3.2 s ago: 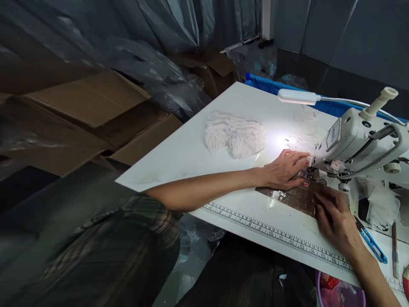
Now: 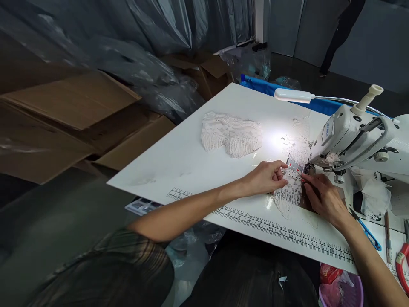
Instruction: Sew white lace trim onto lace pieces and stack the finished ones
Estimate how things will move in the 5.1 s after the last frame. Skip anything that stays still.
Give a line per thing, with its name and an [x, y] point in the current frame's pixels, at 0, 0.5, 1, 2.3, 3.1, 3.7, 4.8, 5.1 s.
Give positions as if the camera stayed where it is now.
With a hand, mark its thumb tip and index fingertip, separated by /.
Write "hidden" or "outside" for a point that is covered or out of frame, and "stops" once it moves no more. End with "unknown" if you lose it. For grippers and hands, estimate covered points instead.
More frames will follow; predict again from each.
white lace piece: [289, 188] [286, 188] [288, 190] [287, 187] [285, 187] [288, 196] [292, 190] [292, 189]
left hand: [289, 182]/[289, 170] [286, 181]/[287, 168] [289, 191]/[285, 168] [285, 180]/[283, 168] [282, 180]/[283, 165] [296, 189]/[295, 192] [299, 182]/[304, 175] [299, 181]/[305, 174]
right hand: [307, 184]/[300, 176] [306, 188]/[298, 176] [306, 192]/[296, 178] [312, 190]/[303, 183] [307, 198]/[294, 189] [305, 199]/[293, 191] [309, 192]/[297, 184] [309, 192]/[297, 185]

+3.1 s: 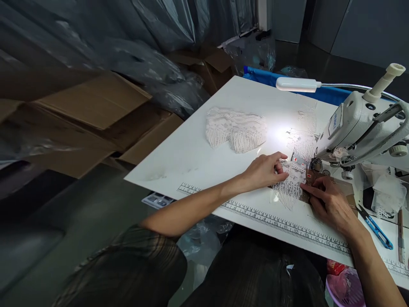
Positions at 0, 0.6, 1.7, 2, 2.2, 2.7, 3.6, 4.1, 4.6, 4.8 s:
white lace piece: [290, 182] [293, 191] [298, 185] [298, 184] [299, 184] [299, 185] [301, 181] [301, 170] [304, 171] [304, 173]
left hand: [287, 175]/[288, 160] [302, 185]/[300, 187] [304, 177]/[310, 170] [305, 176]/[311, 169] [304, 176]/[310, 169] [304, 175]/[309, 171] [306, 171]/[311, 167] [303, 161]/[307, 158] [301, 179]/[297, 180] [304, 175]/[301, 177]
right hand: [313, 194]/[299, 184] [311, 194]/[298, 186] [315, 188]/[303, 179] [315, 187]/[303, 180] [316, 187]/[304, 179] [316, 186]/[303, 178] [315, 184]/[307, 171] [326, 188]/[321, 172] [330, 193]/[319, 183] [314, 189]/[312, 176]

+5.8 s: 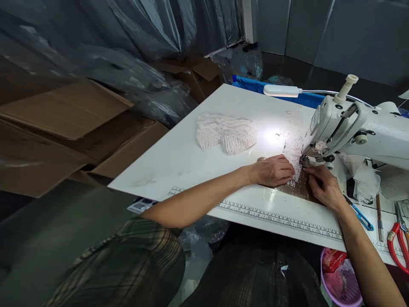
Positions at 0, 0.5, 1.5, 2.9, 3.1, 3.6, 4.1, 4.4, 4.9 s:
white lace piece: [295, 162] [295, 162] [294, 159] [293, 152] [293, 149] [294, 148] [293, 147] stops
left hand: [292, 177]/[290, 179] [292, 179]/[289, 180] [284, 188]/[287, 186] [289, 187]/[290, 178] [291, 185]/[292, 176] [291, 185]/[292, 175] [292, 185]/[293, 173] [293, 184]/[293, 171] [295, 183]/[296, 165]
right hand: [309, 177]/[300, 170] [308, 178]/[298, 167] [306, 181]/[295, 172] [304, 177]/[296, 168] [305, 177]/[297, 167] [306, 180]/[296, 171] [306, 180]/[296, 172] [304, 178]/[296, 169] [318, 161]/[311, 170]

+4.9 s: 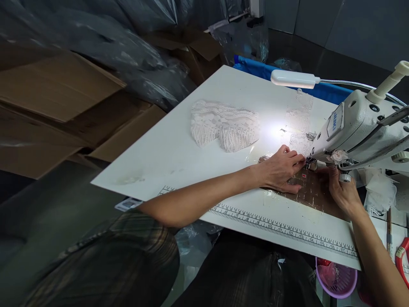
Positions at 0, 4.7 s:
white lace piece: [300, 143] [284, 153]
left hand: [301, 187]/[302, 167] [279, 141]/[272, 148]
right hand: [330, 166]/[318, 174] [356, 143]/[355, 139]

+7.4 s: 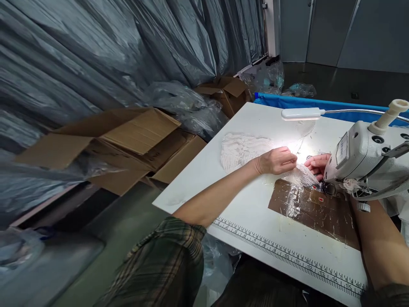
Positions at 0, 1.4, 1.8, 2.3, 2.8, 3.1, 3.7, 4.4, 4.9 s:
white lace piece: [300, 174] [317, 164] stops
white lace piece: hidden [231, 150] [234, 149] [235, 148] [269, 203] [309, 248] [328, 212] [304, 209] [303, 207]
left hand: [295, 164]/[290, 168] [293, 170]/[293, 150] [237, 141]/[238, 142] [236, 139]/[239, 141] [292, 194]/[295, 193] [317, 232]/[323, 222] [308, 216]/[314, 212] [303, 198]/[302, 179] [299, 196]/[297, 177]

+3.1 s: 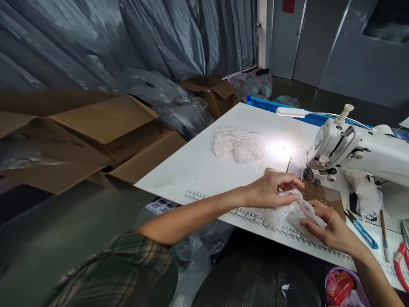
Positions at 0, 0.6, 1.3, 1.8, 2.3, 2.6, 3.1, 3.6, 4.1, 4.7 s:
white lace piece: [291, 211] [306, 190] [288, 190] [287, 188] [287, 189] [287, 189] [287, 189] [288, 194] [290, 195] [292, 192]
left hand: [298, 198]/[302, 192] [291, 196]/[295, 193] [287, 181]/[286, 168] [284, 181]/[282, 168] [285, 183]/[283, 169] [284, 183]/[283, 169] [284, 183]/[283, 169] [292, 186]/[295, 186] [295, 192]/[298, 186] [297, 188]/[302, 179]
right hand: [301, 218]/[299, 219] [319, 183]/[326, 194] [303, 190]/[298, 181] [305, 190]/[298, 180] [306, 192]/[298, 181] [305, 199]/[294, 194] [305, 199]/[294, 194] [304, 199]/[293, 194] [304, 199]/[294, 192] [306, 195]/[297, 188]

